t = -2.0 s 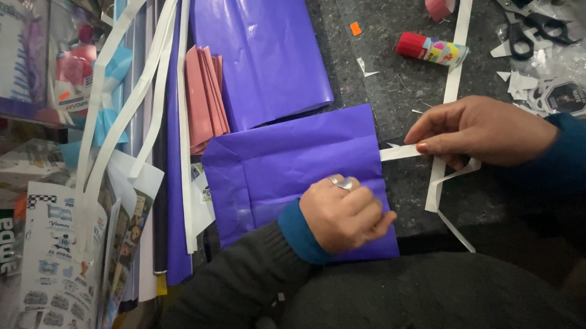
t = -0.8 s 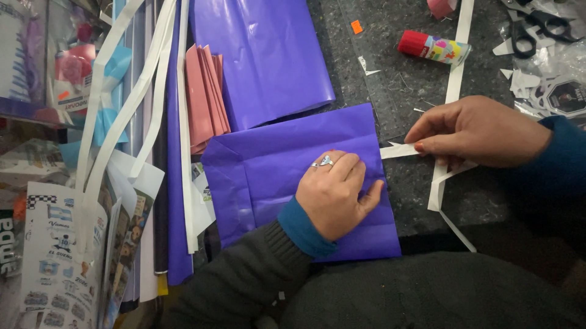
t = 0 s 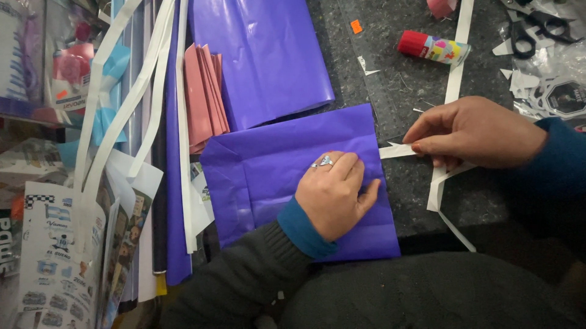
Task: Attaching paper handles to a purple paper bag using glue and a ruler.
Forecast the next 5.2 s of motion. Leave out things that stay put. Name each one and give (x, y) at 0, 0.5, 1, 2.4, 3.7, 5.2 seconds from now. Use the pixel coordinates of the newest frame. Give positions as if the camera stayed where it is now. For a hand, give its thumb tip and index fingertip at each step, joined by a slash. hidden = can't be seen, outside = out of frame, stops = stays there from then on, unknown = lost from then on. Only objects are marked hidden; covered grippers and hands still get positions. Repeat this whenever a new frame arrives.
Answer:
white paper strip: (470, 165) (468, 163) (467, 163) (436, 206) (411, 118) (411, 118)
clear plastic ruler with orange sticker: (362, 27) (362, 27) (362, 27) (362, 27) (362, 27) (346, 40)
left hand: (376, 182)/(359, 174) (372, 180)/(358, 159) (374, 184)/(362, 154) (354, 189)/(364, 155) (374, 187)/(365, 162) (373, 189)/(355, 132)
right hand: (411, 147)/(407, 146) (412, 147)/(408, 144) (412, 146)/(406, 146) (402, 166)/(368, 149) (433, 124)/(425, 110) (343, 51)/(368, 42)

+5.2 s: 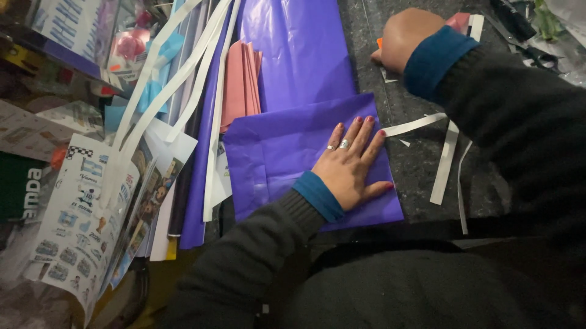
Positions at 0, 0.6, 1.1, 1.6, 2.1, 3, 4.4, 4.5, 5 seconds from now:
purple paper bag: (310, 166) (310, 166) (310, 166) (310, 166) (310, 166) (323, 161) (331, 127) stops
clear plastic ruler with orange sticker: (381, 42) (384, 53) (384, 54) hidden hidden (485, 159) (435, 84) (432, 80) (413, 95)
left hand: (390, 186)/(379, 128) (388, 186)/(375, 138) (386, 187)/(374, 133) (387, 189)/(373, 129) (390, 202)/(362, 135) (351, 119)/(345, 90) (392, 183)/(393, 177) (398, 191)/(405, 177) (401, 193)/(415, 174)
right hand: (374, 54)/(400, 49) (388, 51)/(388, 44) (382, 41)/(388, 42) (370, 21)/(372, 22) (539, 28)/(519, 25) (481, 167)/(470, 159) (435, 81)/(438, 49) (428, 78)/(432, 47) (412, 91)/(414, 65)

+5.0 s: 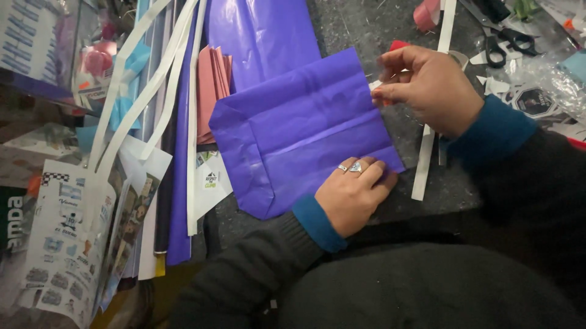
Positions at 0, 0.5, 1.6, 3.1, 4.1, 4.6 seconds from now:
white paper strip: (461, 58) (461, 58) (461, 58) (465, 66) (481, 51) (482, 41)
clear plastic ruler with orange sticker: (380, 96) (377, 106) (375, 111) (378, 113) (386, 110) (387, 110)
left hand: (380, 194)/(392, 173) (378, 194)/(394, 177) (377, 194)/(400, 174) (383, 197)/(400, 182) (393, 192)/(399, 181) (392, 187)/(407, 174)
right hand: (382, 89)/(382, 62) (378, 95)/(378, 72) (374, 102)/(377, 78) (441, 143)/(443, 132) (492, 126)/(491, 116) (468, 114)/(467, 109)

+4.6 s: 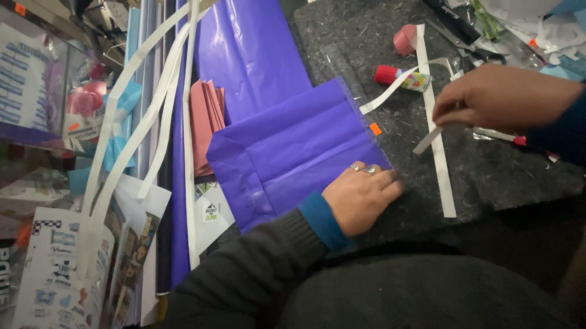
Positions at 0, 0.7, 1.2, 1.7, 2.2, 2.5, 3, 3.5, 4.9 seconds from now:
white paper strip: (445, 61) (432, 45) (434, 44) (434, 44) (434, 44) (434, 44) (434, 44) (434, 44) (443, 53)
clear plastic ruler with orange sticker: (369, 129) (367, 127) (371, 128) (376, 127) (374, 123) (371, 130) (327, 158) (328, 163) (326, 166)
left hand: (384, 200)/(397, 187) (382, 190)/(394, 181) (363, 123)/(371, 112) (384, 138)/(389, 138) (390, 131)/(395, 132) (388, 130)/(391, 131) (348, 159)/(349, 164) (370, 174)/(377, 171) (370, 152)/(383, 139)
right hand: (444, 125)/(442, 120) (439, 118)/(422, 107) (394, 166)/(412, 162) (390, 161)/(417, 151) (405, 149)/(416, 146) (433, 135)/(443, 129) (444, 139)/(447, 135) (451, 117)/(454, 114) (429, 102)/(423, 108)

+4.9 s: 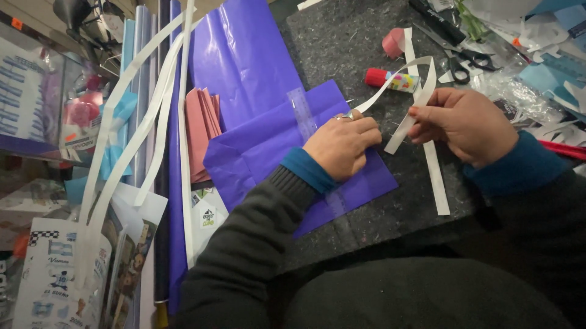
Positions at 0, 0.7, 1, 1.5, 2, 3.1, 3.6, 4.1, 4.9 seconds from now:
white paper strip: (429, 60) (429, 65) (428, 70) (428, 75) (422, 83) (420, 84) (419, 84) (419, 86) (420, 89)
left hand: (362, 156)/(375, 143) (360, 150)/(377, 136) (370, 169)/(369, 166) (370, 191)/(363, 177) (363, 199)/(362, 168) (365, 212)/(354, 169) (373, 216)/(357, 163) (374, 222)/(357, 161) (374, 224)/(360, 168)
right hand: (418, 107)/(413, 113) (407, 110)/(401, 116) (404, 115)/(398, 123) (393, 132)/(392, 119) (387, 138)/(390, 133) (380, 136)/(383, 132) (380, 139)/(382, 133) stops

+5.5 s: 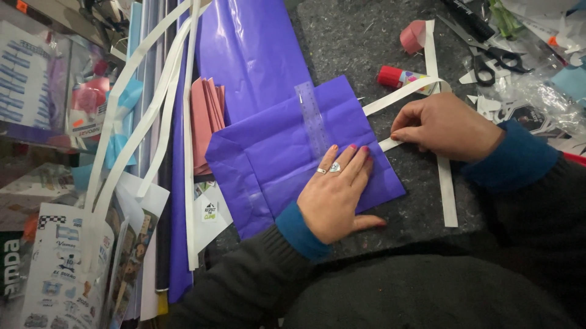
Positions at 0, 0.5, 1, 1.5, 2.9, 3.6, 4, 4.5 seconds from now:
clear plastic ruler with orange sticker: (325, 166) (325, 166) (325, 166) (325, 166) (313, 160) (438, 135) (432, 239) (424, 251)
left hand: (382, 224)/(366, 157) (383, 224)/(364, 158) (382, 224)/(364, 158) (382, 225)/(364, 159) (388, 225)/(367, 168) (383, 213)/(368, 168) (383, 213)/(370, 168) (383, 216)/(372, 169)
right hand: (392, 136)/(395, 132) (390, 137)/(395, 134) (390, 138)/(394, 134) (405, 114)/(406, 112) (310, 126)/(318, 125) (450, 152)/(442, 128) (428, 249)/(427, 206) (416, 255)/(417, 215)

